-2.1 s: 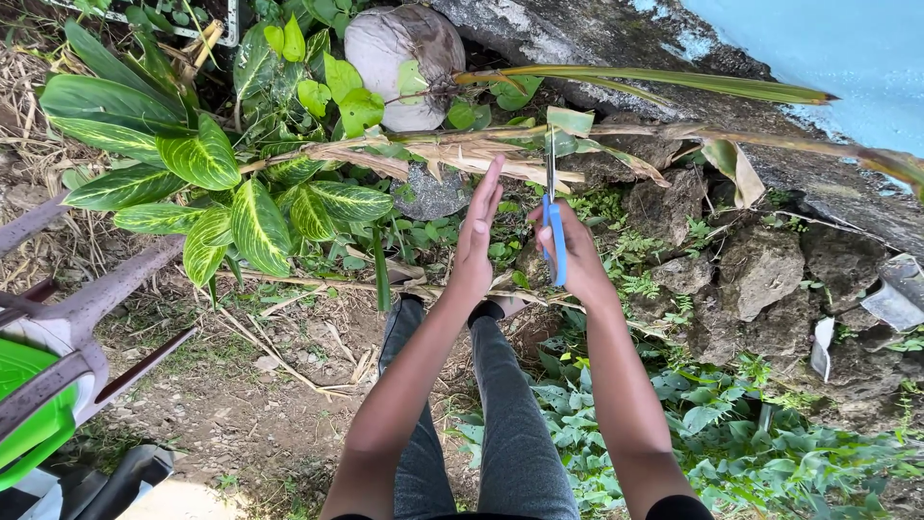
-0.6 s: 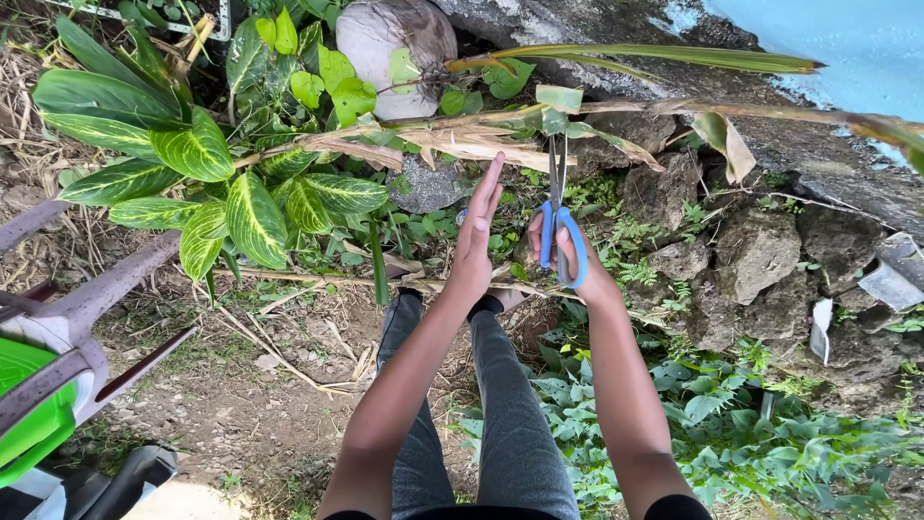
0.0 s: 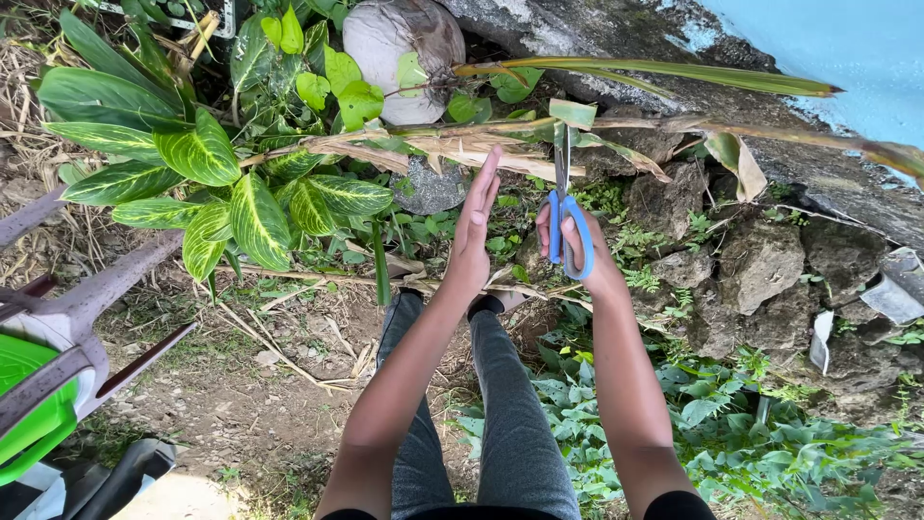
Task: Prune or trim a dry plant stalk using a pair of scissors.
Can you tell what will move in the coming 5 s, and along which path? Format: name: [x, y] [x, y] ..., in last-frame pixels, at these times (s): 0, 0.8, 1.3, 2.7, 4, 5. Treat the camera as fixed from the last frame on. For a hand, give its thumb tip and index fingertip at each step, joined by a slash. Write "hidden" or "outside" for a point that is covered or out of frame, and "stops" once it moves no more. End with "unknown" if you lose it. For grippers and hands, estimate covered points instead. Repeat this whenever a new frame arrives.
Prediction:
blue-handled scissors: [563, 204] [549, 222] [553, 203] [563, 207] [551, 214] [541, 189]
right hand: [568, 217]/[540, 222] [556, 247]/[526, 246] [559, 225]/[527, 218] [575, 219]/[544, 234] [555, 235]/[518, 223] [524, 212]/[526, 211]

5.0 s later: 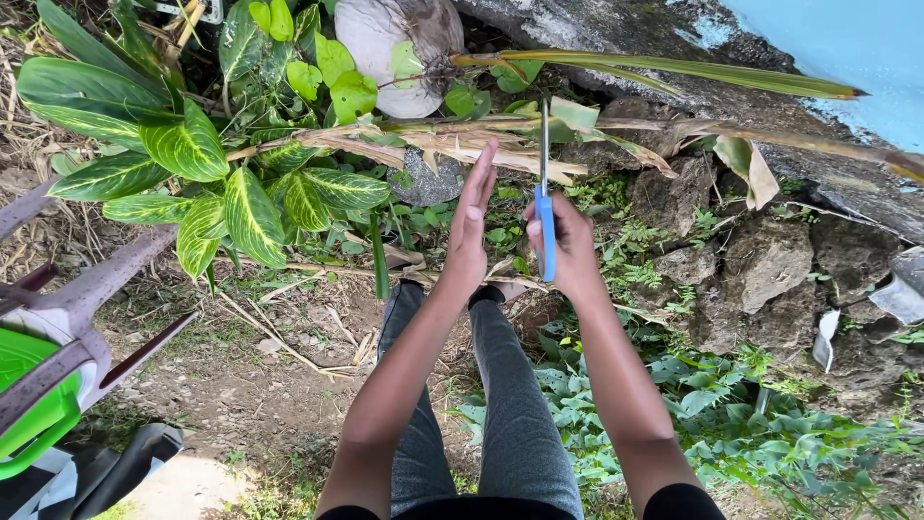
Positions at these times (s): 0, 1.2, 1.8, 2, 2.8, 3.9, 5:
blue-handled scissors: [544, 196] [551, 197] [549, 210] [561, 191] [569, 193] [555, 239] [581, 190]
right hand: [527, 220]/[529, 218] [535, 219]/[527, 201] [545, 238]/[524, 214] [551, 217]/[537, 213] [565, 214]/[545, 214] [581, 263]/[527, 258] [551, 212]/[595, 200]

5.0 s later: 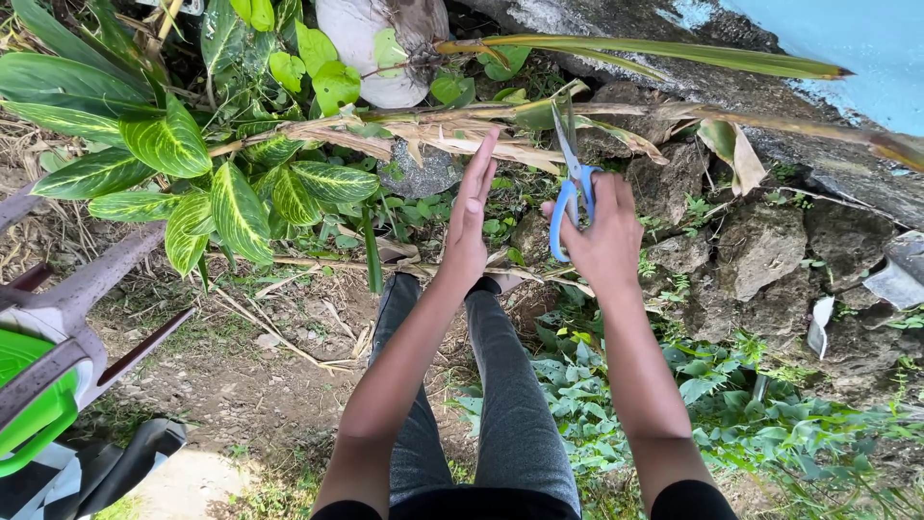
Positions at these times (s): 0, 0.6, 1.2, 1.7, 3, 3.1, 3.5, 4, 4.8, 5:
blue-handled scissors: [575, 181] [579, 192] [570, 207] [574, 166] [574, 187] [567, 215] [569, 192] [573, 156] [565, 203] [561, 203]
left hand: [470, 202]/[487, 133] [468, 203]/[488, 135] [461, 204]/[480, 138] [464, 206]/[480, 141] [454, 208]/[470, 146] [454, 207]/[470, 146] [455, 212]/[471, 148] stops
right hand: [544, 204]/[588, 191] [547, 215]/[591, 197] [548, 224]/[573, 214] [545, 186]/[585, 174] [562, 207]/[570, 209] [550, 230]/[569, 230] [539, 213]/[581, 192] [554, 177]/[584, 172] [540, 221]/[574, 206] [537, 221]/[570, 207]

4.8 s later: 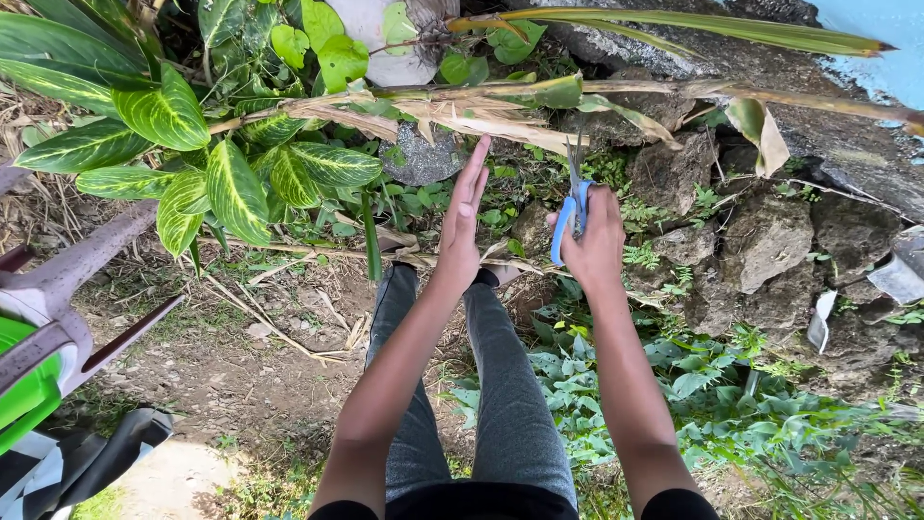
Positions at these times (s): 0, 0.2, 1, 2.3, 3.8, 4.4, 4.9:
blue-handled scissors: [575, 195] [571, 195] [574, 209] [576, 191] [562, 194] [556, 200] [560, 188]
left hand: [461, 206]/[479, 144] [464, 205]/[481, 143] [498, 202]/[513, 147] [511, 203]/[525, 152] [508, 212]/[523, 161] stops
right hand: [549, 213]/[583, 199] [545, 213]/[579, 200] [554, 224]/[581, 218] [562, 207]/[561, 218] [547, 205]/[552, 215] [536, 215]/[548, 205] [538, 203]/[551, 196]

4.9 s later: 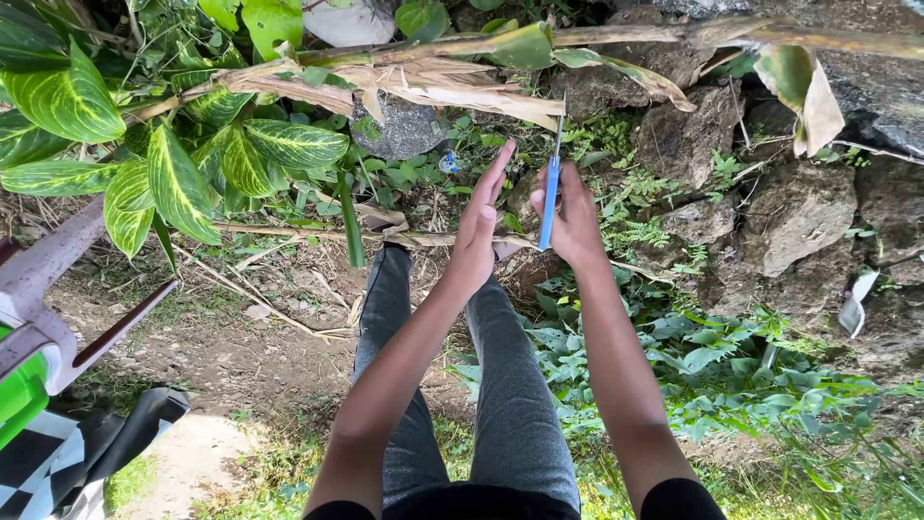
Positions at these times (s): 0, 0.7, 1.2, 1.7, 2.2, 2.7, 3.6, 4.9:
blue-handled scissors: [554, 169] [555, 172] [546, 177] [553, 166] [565, 163] [566, 168] [573, 157] [559, 173]
left hand: [486, 207]/[504, 148] [483, 202]/[502, 142] [483, 197]/[500, 139] [479, 201]/[498, 141] [476, 203]/[496, 143] [472, 204]/[491, 144] stops
right hand: [530, 187]/[546, 178] [537, 188]/[544, 198] [526, 193]/[537, 188] [523, 187]/[539, 176] [538, 174]/[552, 183] [537, 182]/[554, 181] [541, 175]/[560, 170] [528, 187]/[558, 172]

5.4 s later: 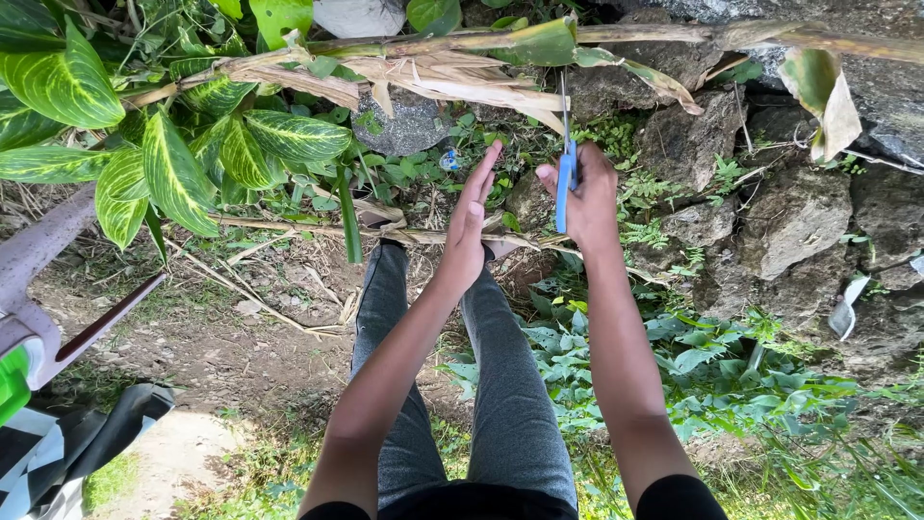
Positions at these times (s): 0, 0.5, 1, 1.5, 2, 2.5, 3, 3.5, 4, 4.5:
right hand: [538, 167]/[569, 173] [540, 172]/[562, 187] [527, 172]/[559, 159] [532, 166]/[566, 151] [530, 168]/[562, 157] [530, 170]/[561, 160] [531, 172]/[562, 163] stops

